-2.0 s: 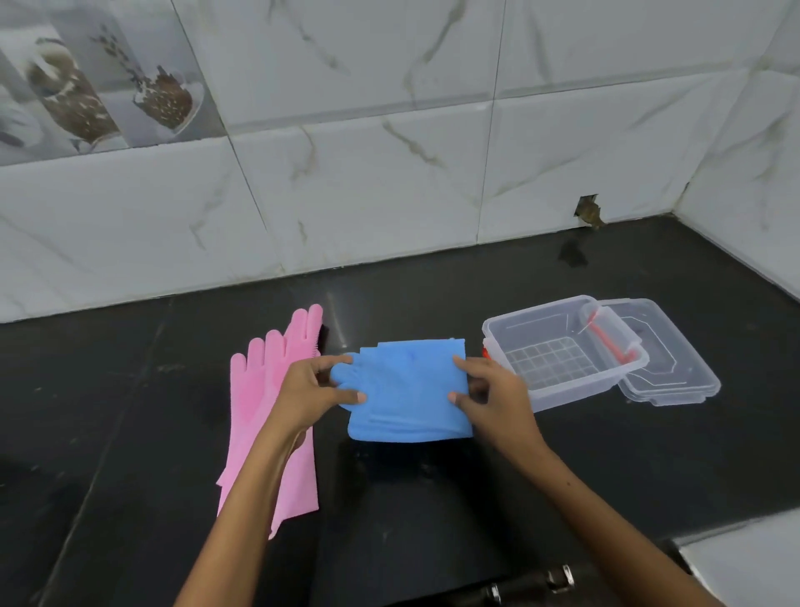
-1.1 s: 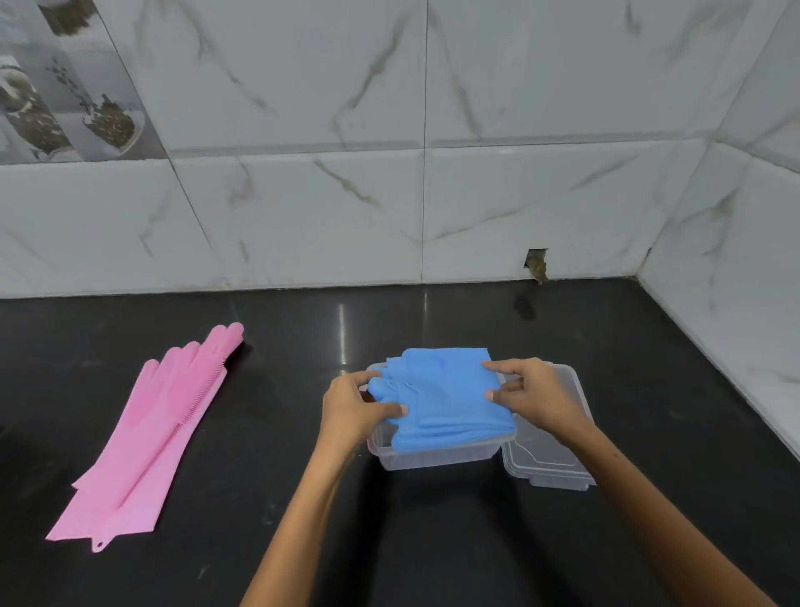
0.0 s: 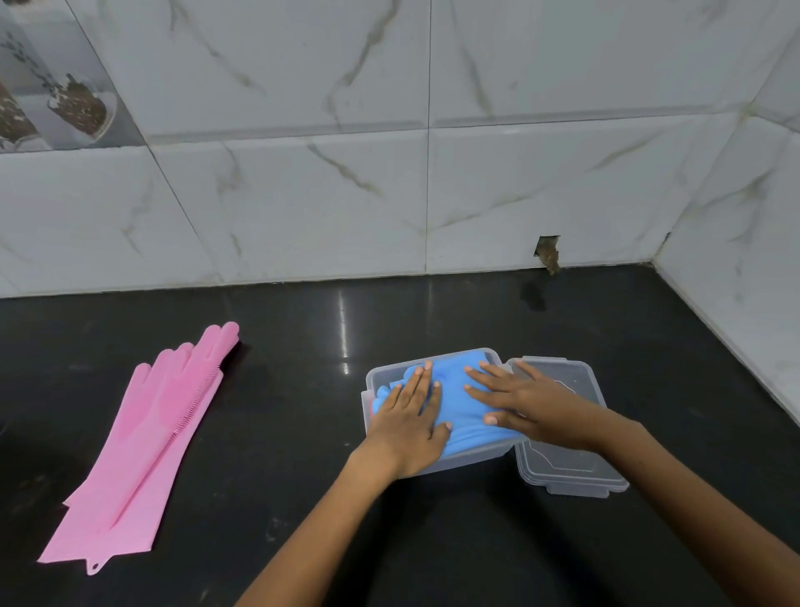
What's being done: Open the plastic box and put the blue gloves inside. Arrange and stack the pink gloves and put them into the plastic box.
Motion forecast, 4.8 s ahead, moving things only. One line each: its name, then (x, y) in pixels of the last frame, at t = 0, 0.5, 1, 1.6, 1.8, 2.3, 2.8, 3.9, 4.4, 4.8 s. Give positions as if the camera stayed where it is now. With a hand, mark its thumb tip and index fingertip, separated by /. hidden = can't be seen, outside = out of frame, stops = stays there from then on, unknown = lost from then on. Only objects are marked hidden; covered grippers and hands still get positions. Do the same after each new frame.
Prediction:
folded blue gloves: (450, 403) (451, 419) (449, 421) (445, 432) (446, 419) (443, 413) (445, 410) (428, 408) stops
pink rubber glove: (155, 419) (155, 419) (155, 419) (155, 419) (155, 419) (155, 419) (155, 419) (145, 422) (157, 418) (182, 399)
left hand: (447, 417)/(438, 373) (441, 433)/(435, 386) (435, 434)/(435, 424) (425, 450)/(434, 405) (435, 432)/(437, 395) (421, 428)/(434, 388) (432, 413)/(438, 383) (134, 445)/(140, 423) (160, 405)/(155, 405) (188, 390)/(187, 386)
right hand: (483, 415)/(462, 383) (469, 434)/(447, 405) (479, 432)/(463, 404) (475, 432)/(465, 401) (473, 426)/(465, 398) (471, 435)/(467, 404) (479, 426)/(468, 388) (181, 425)/(190, 421) (191, 411)/(195, 405) (207, 394)/(209, 391)

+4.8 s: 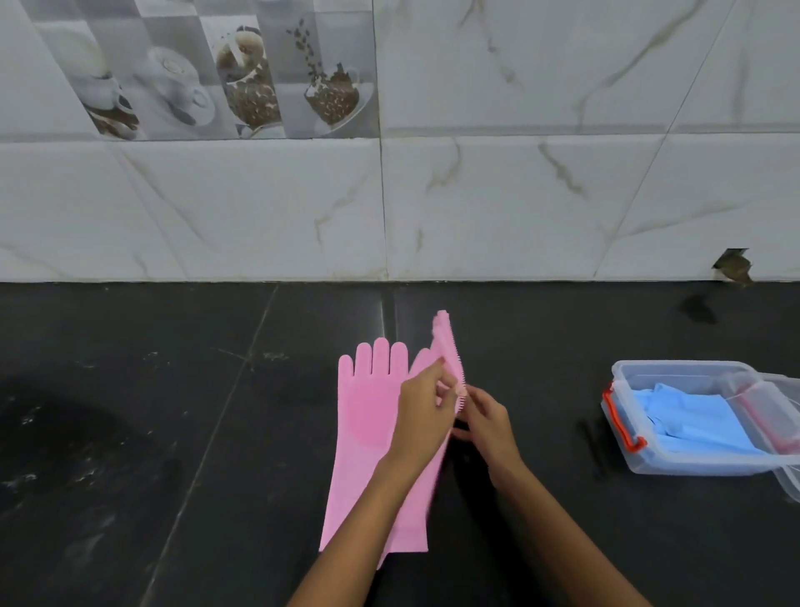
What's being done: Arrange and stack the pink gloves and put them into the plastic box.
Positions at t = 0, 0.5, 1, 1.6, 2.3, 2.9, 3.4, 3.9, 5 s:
pink rubber glove: (445, 394) (482, 446) (487, 442) (508, 447) (509, 448) (509, 444) (512, 450) (517, 454) (407, 449)
pink rubber glove: (371, 444) (371, 444) (378, 445) (387, 457) (395, 450) stops
left hand: (456, 386)/(456, 382) (429, 433)/(430, 406) (422, 436)/(420, 403) (441, 453)/(433, 414) (445, 444)/(440, 407) (498, 477)/(447, 407) (429, 448)/(420, 409) (478, 423)/(472, 407) (367, 402)/(373, 401)
right hand: (456, 390)/(448, 387) (487, 429)/(486, 400) (481, 433)/(488, 395) (493, 445)/(503, 406) (468, 461)/(487, 410) (492, 435)/(487, 401) (482, 440)/(489, 402) (547, 459)/(554, 438) (379, 461)/(382, 438)

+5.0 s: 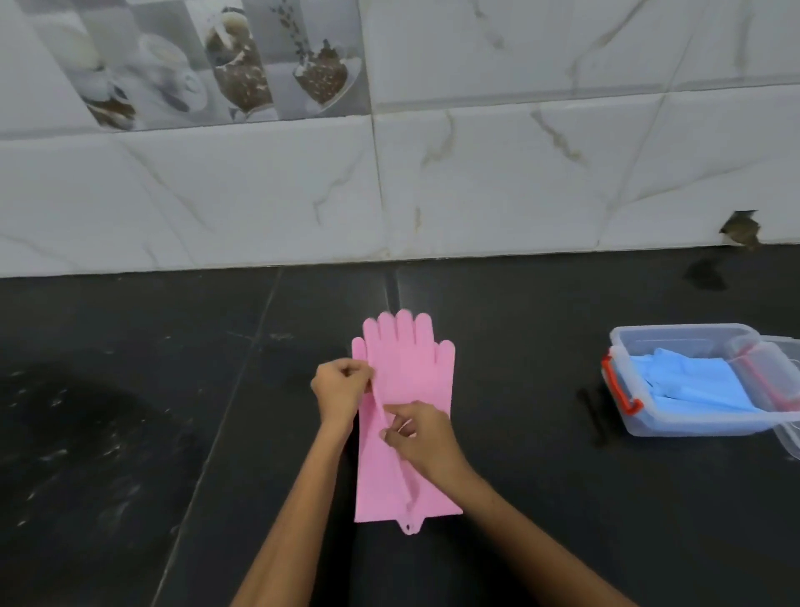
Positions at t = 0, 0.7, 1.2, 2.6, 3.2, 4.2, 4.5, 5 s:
pink rubber glove: (409, 417) (395, 422) (393, 418) (394, 417) (393, 370) (405, 389) (452, 423) (459, 427)
pink rubber glove: (375, 463) (375, 463) (368, 422) (368, 416) (371, 369) (381, 385) (434, 421) (450, 428)
left hand: (370, 375)/(375, 373) (352, 374)/(352, 369) (365, 444)/(357, 438) (348, 426)/(361, 411) (351, 402)/(360, 397) (393, 424)/(389, 442) (521, 477)/(525, 483) (445, 393)/(442, 375)
right hand: (382, 429)/(385, 408) (426, 371)/(432, 367) (429, 456)/(435, 442) (435, 426)/(423, 417) (431, 392)/(431, 390) (454, 403)/(452, 387) (495, 388)/(483, 380) (483, 388)/(471, 380)

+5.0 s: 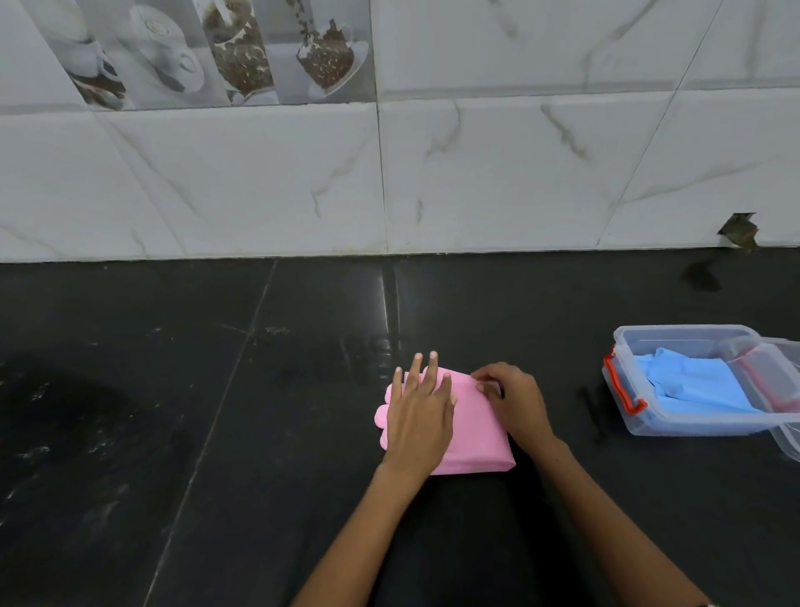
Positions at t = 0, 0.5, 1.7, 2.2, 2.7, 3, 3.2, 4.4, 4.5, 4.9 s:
pink rubber glove: (460, 426) (446, 422) (449, 422) (473, 411) (705, 369) (730, 366) (716, 368) (677, 377) (673, 378) (680, 379)
pink rubber glove: (460, 429) (446, 424) (449, 426) (472, 414) (704, 373) (729, 370) (715, 372) (677, 380) (673, 382) (679, 383)
left hand: (448, 391)/(444, 373) (435, 406)/(435, 375) (399, 430)/(397, 403) (418, 415)/(411, 381) (645, 370)/(628, 333) (686, 369)/(659, 336) (674, 374)/(649, 346) (683, 397)/(662, 354) (672, 398)/(660, 357) (684, 392)/(673, 357)
right hand: (484, 387)/(472, 378) (460, 399)/(471, 369) (491, 423)/(490, 392) (519, 410)/(515, 373) (770, 365)/(758, 328) (794, 360)/(781, 328) (776, 360)/(765, 330) (713, 400)/(677, 359) (706, 401)/(673, 362) (710, 394)/(677, 363)

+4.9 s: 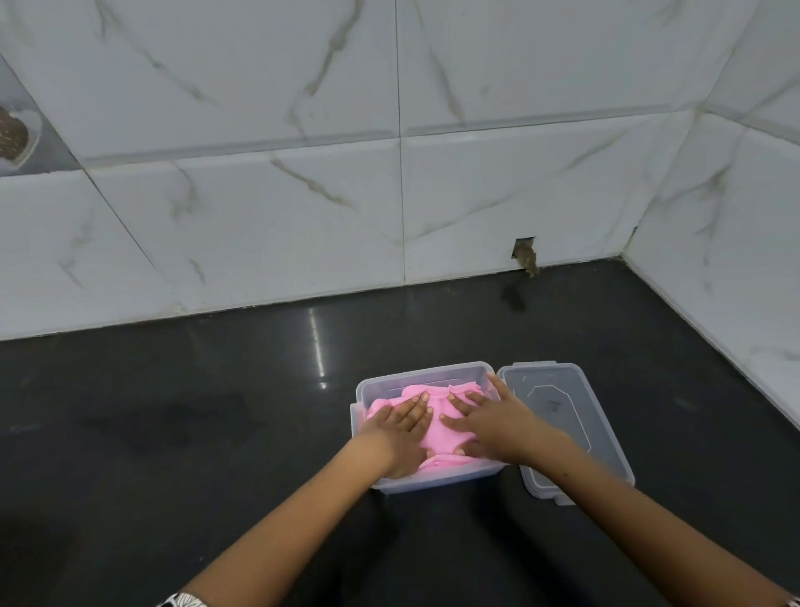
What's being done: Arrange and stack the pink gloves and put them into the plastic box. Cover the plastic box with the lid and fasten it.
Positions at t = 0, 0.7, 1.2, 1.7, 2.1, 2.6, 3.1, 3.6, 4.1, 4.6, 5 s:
clear plastic box with red latches: (429, 427) (429, 427) (429, 427) (429, 427) (429, 427) (429, 427) (429, 427) (440, 426) (436, 430) (440, 439) (437, 440)
clear plastic lid: (564, 429) (565, 438) (563, 510) (540, 531) (478, 520) (421, 404) (433, 408) (432, 406) (429, 411) (429, 417) (423, 417)
left hand: (429, 442)/(432, 401) (553, 535)/(582, 507) (639, 593)/(611, 549) (538, 577)/(510, 539) (468, 603)/(434, 561) (365, 442)/(370, 412) (377, 433)/(370, 404) (377, 406)/(370, 411) (369, 419)/(359, 415) (361, 429)/(362, 420) (436, 410)/(427, 367)
right hand: (451, 441)/(435, 407) (579, 513)/(592, 515) (681, 556)/(676, 546) (657, 561)/(651, 527) (600, 542)/(602, 501) (504, 399)/(503, 387) (428, 420)/(417, 385) (432, 417)/(420, 383) (431, 423)/(416, 388) (430, 431)/(415, 396) (494, 404)/(480, 381)

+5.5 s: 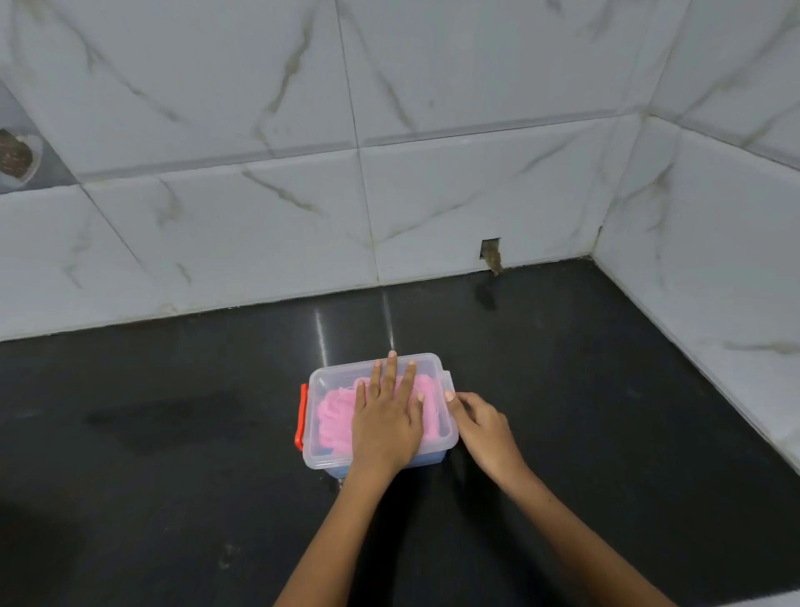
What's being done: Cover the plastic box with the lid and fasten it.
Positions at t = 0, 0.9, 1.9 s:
clear plastic box with red latches: (380, 421) (374, 424) (297, 441)
clear plastic lid: (380, 411) (374, 413) (290, 426)
left hand: (415, 389)/(408, 354) (409, 390)/(400, 357) (233, 449)/(213, 411)
right hand: (446, 393)/(446, 395) (438, 400)/(443, 392) (356, 423)/(364, 391)

